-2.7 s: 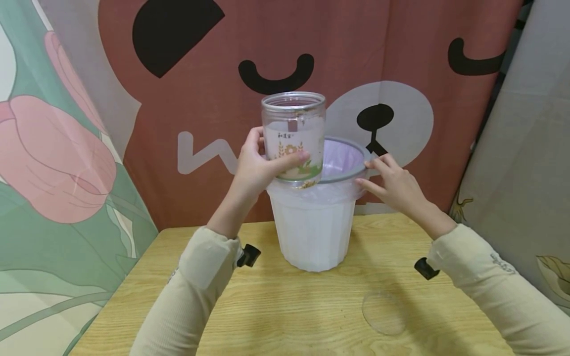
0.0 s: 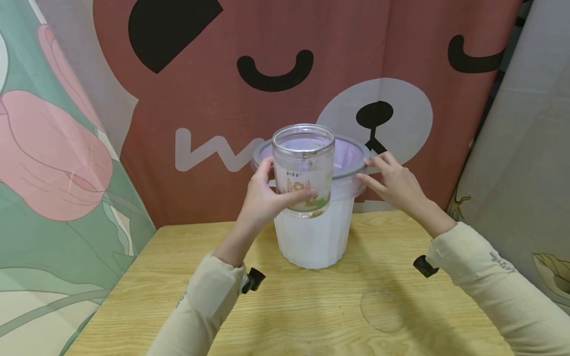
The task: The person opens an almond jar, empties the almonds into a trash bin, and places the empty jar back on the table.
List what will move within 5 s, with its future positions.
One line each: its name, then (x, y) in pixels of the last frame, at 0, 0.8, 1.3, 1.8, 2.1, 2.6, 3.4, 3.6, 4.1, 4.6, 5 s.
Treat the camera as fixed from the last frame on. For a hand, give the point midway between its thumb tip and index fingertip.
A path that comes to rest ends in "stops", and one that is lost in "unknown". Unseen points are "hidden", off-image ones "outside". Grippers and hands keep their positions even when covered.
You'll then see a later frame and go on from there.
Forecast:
clear plastic almond jar with label: (304, 170) (305, 184) (310, 193) (310, 199) (313, 206) (320, 215) (324, 227) (326, 231) (325, 239) (326, 245) (328, 250)
left hand: (303, 175) (305, 189) (310, 200) (312, 206) (314, 212) (319, 221) (325, 232) (326, 237) (326, 244) (327, 249) (329, 255)

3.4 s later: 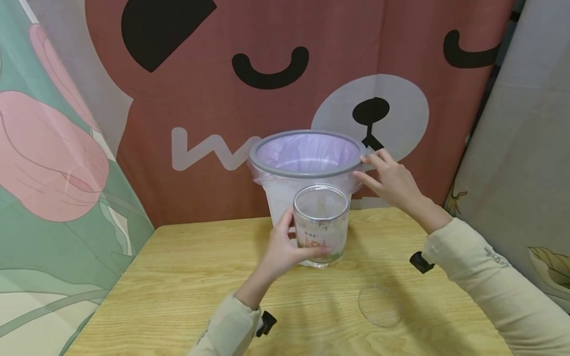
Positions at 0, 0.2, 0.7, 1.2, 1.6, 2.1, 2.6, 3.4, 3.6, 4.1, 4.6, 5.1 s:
clear plastic almond jar with label: (321, 224) (322, 228) (322, 237) (323, 243) (325, 248) (323, 254) (322, 260) (324, 271) (324, 274) (324, 280) (323, 284) (323, 288)
left hand: (321, 230) (322, 234) (323, 241) (323, 246) (326, 252) (325, 258) (324, 263) (327, 273) (327, 277) (327, 282) (325, 285) (326, 290)

